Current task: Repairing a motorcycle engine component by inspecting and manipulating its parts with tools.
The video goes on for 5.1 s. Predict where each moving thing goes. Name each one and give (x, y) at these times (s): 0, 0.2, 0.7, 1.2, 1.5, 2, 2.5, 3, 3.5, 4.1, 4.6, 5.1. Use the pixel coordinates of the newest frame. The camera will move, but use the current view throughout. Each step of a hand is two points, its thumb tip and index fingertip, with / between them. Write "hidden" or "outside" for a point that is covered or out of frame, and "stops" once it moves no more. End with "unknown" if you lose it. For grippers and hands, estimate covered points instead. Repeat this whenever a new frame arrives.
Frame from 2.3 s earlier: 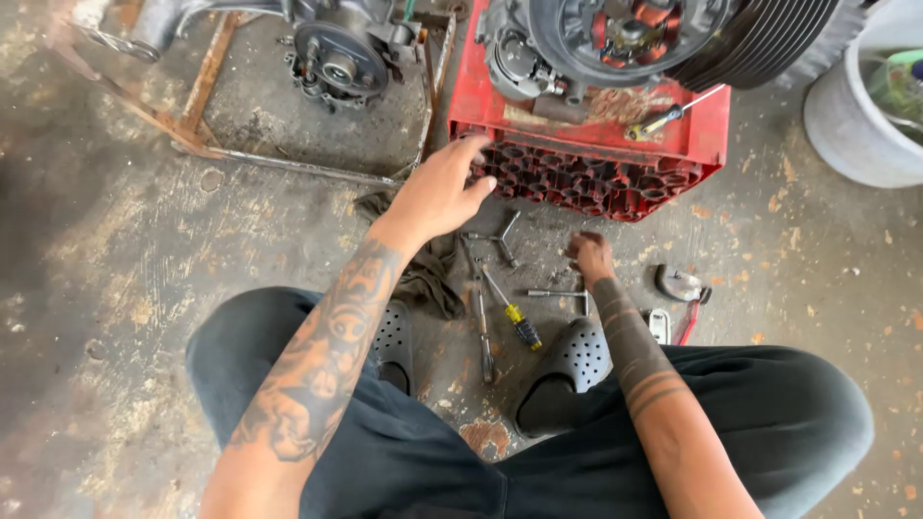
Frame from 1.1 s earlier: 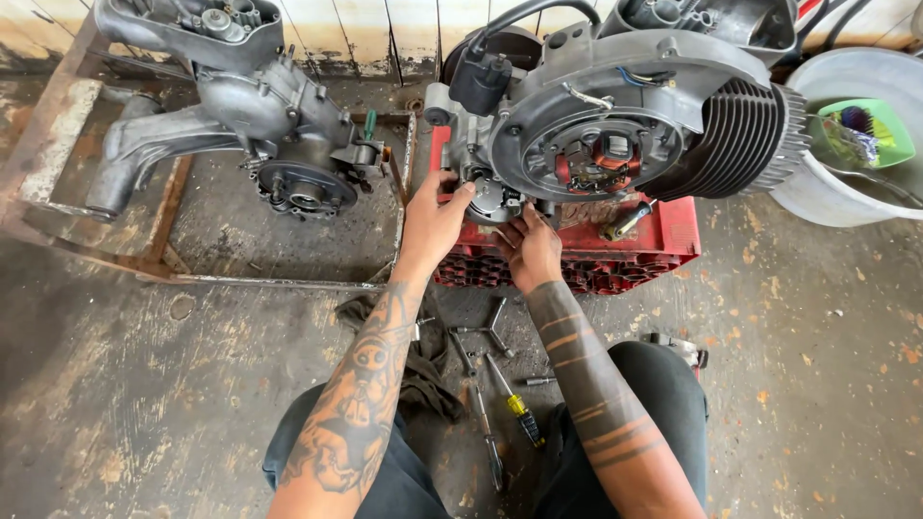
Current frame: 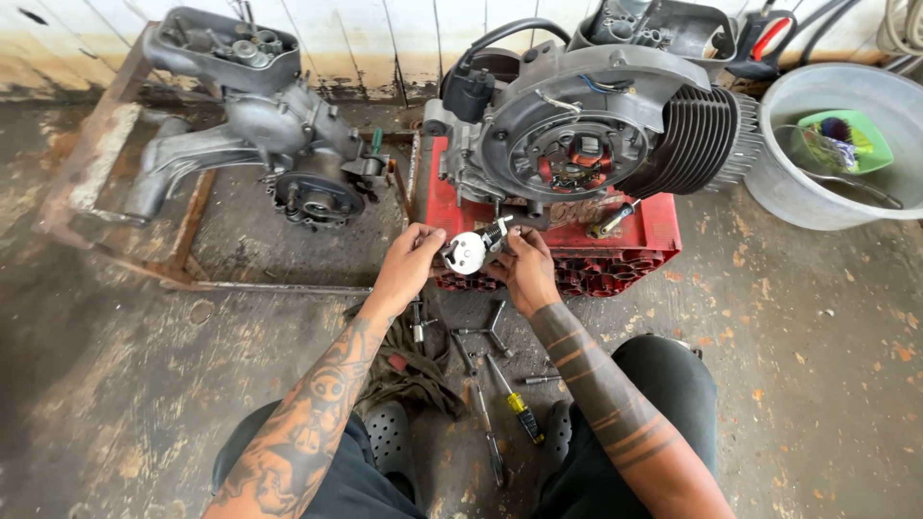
silver gear selector housing: (472, 249) (472, 279) (474, 358) (463, 356) (426, 360) (417, 347) (409, 348) (387, 338) (342, 310) (351, 331) (325, 320) (345, 320)
long dark-handled metal driver: (489, 432) (489, 432) (489, 432) (489, 432) (489, 432) (489, 432) (488, 442) (478, 385) (508, 325) (458, 353) (500, 330) (488, 336)
left hand: (444, 232)/(447, 234) (442, 258)/(452, 256) (445, 298)/(488, 303) (454, 319)/(470, 330) (417, 330)/(435, 338) (418, 332)/(430, 332) (422, 336)/(432, 337) (398, 296)/(435, 309) (336, 266)/(379, 259) (346, 287)/(385, 284) (313, 293)/(353, 281) (342, 308)/(345, 270)
right hand: (516, 230)/(513, 230) (507, 237)/(498, 233) (492, 303)/(478, 298) (522, 306)/(514, 292) (538, 389)/(541, 373) (487, 409)/(501, 402) (483, 432)/(499, 425) (471, 352)/(474, 354) (549, 305)/(524, 299) (499, 340)/(478, 294) (548, 296)/(528, 276) (539, 302)/(521, 275)

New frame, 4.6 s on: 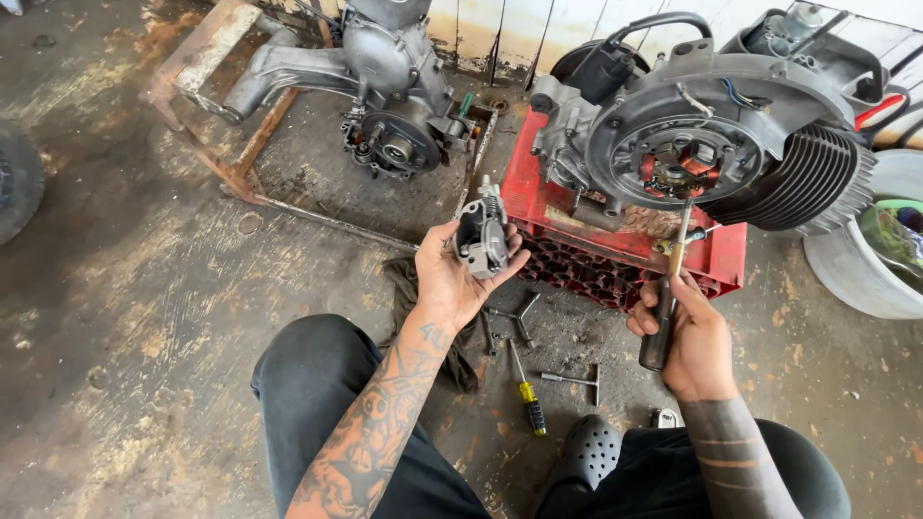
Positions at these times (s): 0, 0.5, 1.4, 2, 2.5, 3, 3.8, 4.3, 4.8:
silver gear selector housing: (483, 236) (499, 243) (485, 266) (456, 256) (453, 254) (472, 261) (504, 300) (523, 316) (522, 318)
long dark-handled metal driver: (671, 285) (664, 285) (587, 312) (505, 408) stops
small steel wrench: (486, 332) (486, 332) (486, 332) (486, 332) (486, 332) (527, 323) (630, 271) (664, 293) (647, 293)
left hand: (456, 214)/(492, 215) (478, 236)/(484, 204) (464, 224)/(491, 240) (461, 233)/(462, 235) (459, 233)/(457, 233) (475, 234)/(477, 237) (496, 257)/(520, 279) (527, 274)/(541, 294) (528, 283)/(536, 291)
right hand: (680, 280)/(660, 258) (668, 283)/(651, 255) (577, 319)/(577, 322) (511, 432)/(517, 429) (507, 362)/(519, 358) (513, 341)/(522, 343) (658, 294)/(649, 280) (648, 319)/(641, 303) (630, 322)/(623, 307)

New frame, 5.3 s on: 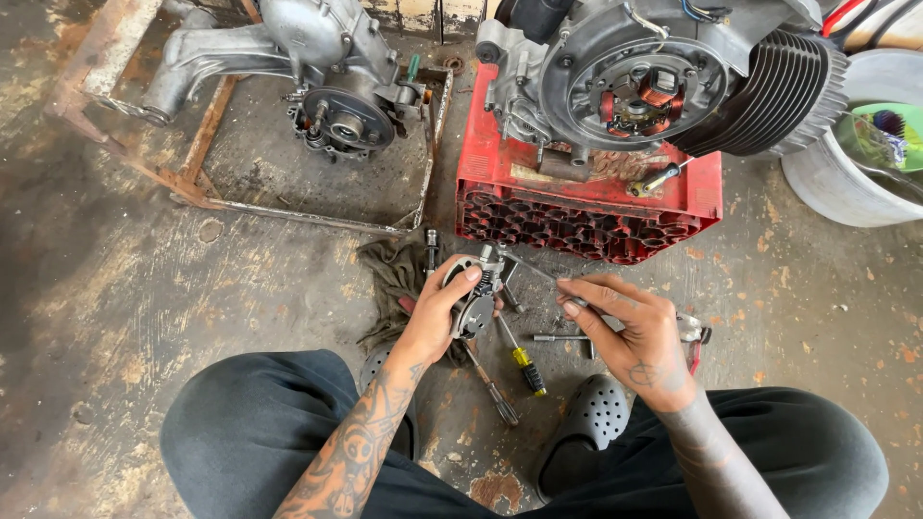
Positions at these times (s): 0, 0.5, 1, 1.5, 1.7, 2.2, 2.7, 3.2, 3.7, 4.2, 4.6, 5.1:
silver gear selector housing: (475, 300) (475, 301) (493, 307) (496, 318) (497, 327) (513, 362) (508, 350) (493, 322) (476, 312) (509, 361) (491, 319) (473, 304)
small steel wrench: (554, 283) (560, 273) (562, 284) (574, 292) (579, 293) (594, 316) (598, 303) (595, 294) (565, 278) (592, 314) (612, 295) (575, 276)
left hand: (476, 269)/(487, 269) (485, 273)/(492, 270) (521, 305)/(512, 279) (512, 301)/(516, 290) (506, 297)/(518, 301) (538, 356)/(541, 352) (539, 349)/(533, 342) (512, 299)/(511, 301) (475, 267)/(496, 287) (539, 350)/(530, 354) (499, 295)/(510, 285) (471, 276)/(482, 264)
right hand: (569, 301)/(559, 284) (586, 290)/(579, 278) (583, 307)/(567, 284) (559, 299)/(568, 296) (579, 299)/(568, 297) (588, 317)/(577, 323) (586, 302)/(571, 311) (593, 297)/(565, 284) (590, 288)/(570, 273) (596, 297)/(572, 303) (624, 296)/(611, 294) (603, 288)/(577, 271)

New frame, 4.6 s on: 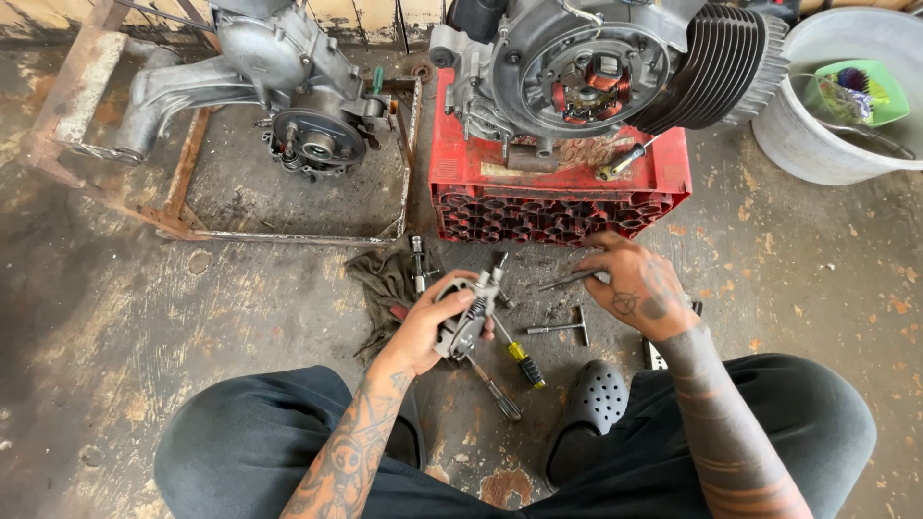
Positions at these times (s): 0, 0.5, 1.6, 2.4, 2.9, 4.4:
silver gear selector housing: (466, 316) (447, 303) (457, 303) (464, 312) (464, 297) (465, 294)
small steel wrench: (571, 278) (529, 259) (507, 291) (545, 275) (518, 288) (530, 284)
left hand: (470, 292)/(482, 281) (441, 276)/(452, 264) (484, 302)/(471, 267) (484, 313)/(480, 277) (493, 303)/(469, 271) (493, 307)/(470, 273)
right hand: (594, 279)/(582, 279) (565, 272)/(542, 260) (526, 315)/(513, 292) (566, 276)/(546, 274) (538, 297)/(524, 300) (541, 295)/(534, 294)

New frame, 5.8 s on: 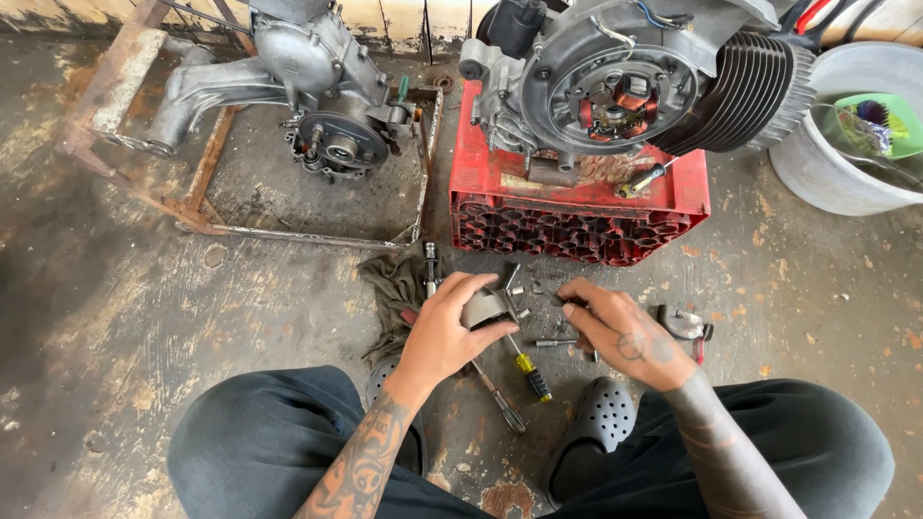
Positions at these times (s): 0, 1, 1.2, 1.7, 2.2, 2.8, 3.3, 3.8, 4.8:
silver gear selector housing: (489, 307) (490, 301) (488, 300) (501, 346) (500, 334) (484, 303) (491, 303) (494, 331) (480, 301)
small steel wrench: (564, 300) (536, 302) (536, 302) (556, 329) (540, 320) (559, 298) (546, 301) (547, 317) (546, 300)
left hand: (515, 332)/(498, 278) (509, 318)/(492, 281) (511, 317)/(491, 280) (529, 370)/(520, 337) (511, 359)/(507, 317) (510, 318)/(491, 280) (509, 319)/(499, 279) (516, 357)/(514, 317) (508, 314)/(494, 265)
right hand: (567, 306)/(554, 305) (548, 311)/(532, 307) (544, 309)/(529, 304) (566, 325)/(549, 325) (563, 328)/(547, 332) (558, 308)/(545, 284) (553, 309)/(533, 287) (568, 307)/(539, 308) (551, 312)/(537, 297)

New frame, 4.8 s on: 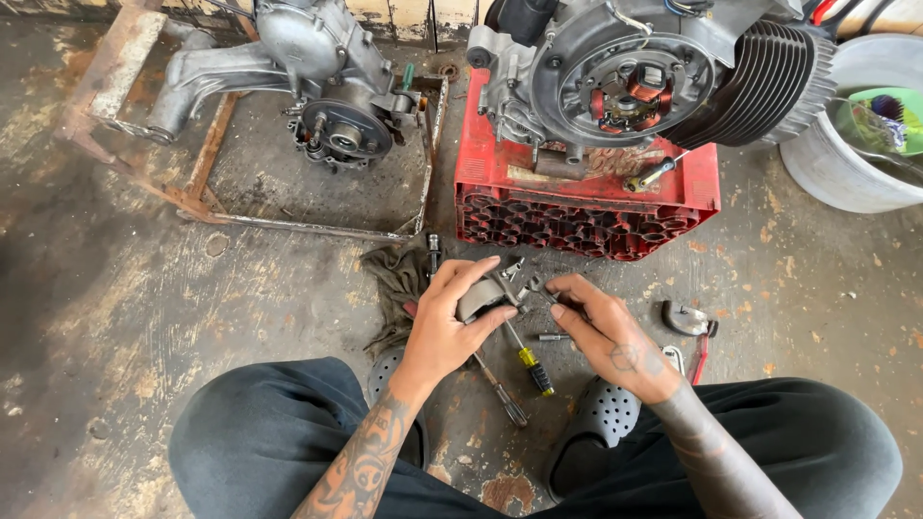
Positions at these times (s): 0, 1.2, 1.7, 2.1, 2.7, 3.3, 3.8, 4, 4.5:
silver gear selector housing: (486, 296) (501, 311) (502, 308) (498, 325) (497, 316) (499, 303) (499, 325) (493, 327) (497, 301)
left hand: (514, 309)/(500, 259) (517, 319)/(514, 282) (521, 320)/(515, 277) (526, 347)/(523, 300) (512, 340)/(509, 302) (522, 324)/(510, 280) (522, 347)/(520, 307) (513, 352)/(509, 313) (517, 323)/(508, 278)
right hand: (557, 308)/(543, 293) (564, 309)/(544, 299) (557, 311)/(539, 298) (570, 305)/(542, 301) (578, 300)/(561, 305) (552, 311)/(532, 294) (566, 300)/(538, 291) (588, 288)/(555, 291) (546, 312)/(535, 290)

